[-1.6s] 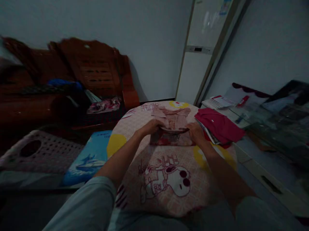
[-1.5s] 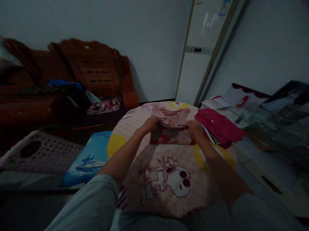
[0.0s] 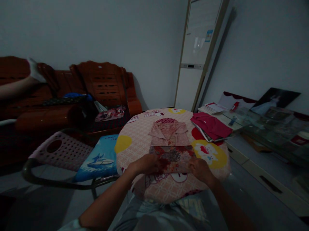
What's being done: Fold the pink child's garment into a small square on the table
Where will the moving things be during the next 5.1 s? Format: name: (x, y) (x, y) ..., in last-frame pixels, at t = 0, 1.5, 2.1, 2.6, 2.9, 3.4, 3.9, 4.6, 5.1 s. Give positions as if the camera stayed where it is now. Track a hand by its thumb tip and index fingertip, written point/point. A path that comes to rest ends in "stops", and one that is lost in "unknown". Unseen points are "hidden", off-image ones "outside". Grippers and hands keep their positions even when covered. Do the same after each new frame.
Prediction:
left hand: (158, 167)/(160, 168) (151, 126)/(151, 123) (149, 118)/(151, 118) (158, 120)/(160, 118) (161, 125)/(164, 123) (161, 127)/(162, 124) (160, 126)/(161, 123) (155, 126)/(151, 128) (167, 126)/(169, 125)
right hand: (191, 165)/(189, 168) (160, 123)/(159, 124) (159, 120)/(159, 121) (168, 118)/(166, 119) (176, 121)/(174, 122) (176, 120)/(175, 120) (185, 130)/(187, 132) stops

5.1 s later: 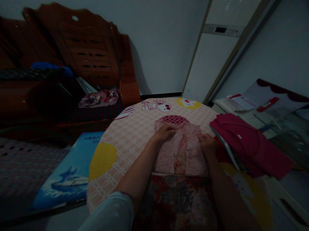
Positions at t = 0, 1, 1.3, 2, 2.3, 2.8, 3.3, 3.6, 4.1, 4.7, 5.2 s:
pink child's garment with floral panel: (180, 173) (179, 173) (177, 172) (178, 175) (178, 175) (179, 179) (179, 162) (177, 148) stops
left hand: (174, 132)/(177, 130) (171, 134)/(174, 129) (168, 132)/(171, 126) (163, 155)/(164, 156) (161, 181)/(165, 172) (163, 187)/(165, 182) (164, 134)/(167, 133) (164, 120)/(167, 117) (169, 133)/(170, 126) (153, 147)/(155, 138) (158, 131)/(157, 121)
right hand: (200, 136)/(200, 138) (185, 122)/(184, 121) (178, 134)/(176, 128) (194, 162)/(190, 158) (195, 179)/(193, 171) (197, 186)/(197, 183) (198, 137)/(193, 137) (190, 122)/(186, 121) (187, 134)/(187, 128) (202, 156)/(198, 149) (194, 141)/(192, 134)

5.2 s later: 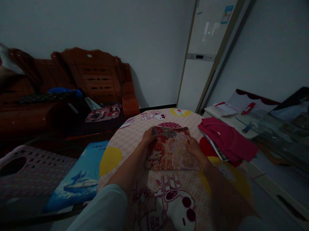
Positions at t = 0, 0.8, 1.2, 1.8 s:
pink child's garment with floral panel: (171, 149) (172, 148) (172, 155) (172, 155)
left hand: (155, 136)/(154, 128) (158, 126)/(157, 123) unknown
right hand: (186, 142)/(184, 136) (189, 129)/(189, 128) (196, 159)/(193, 160) (185, 154)/(184, 156)

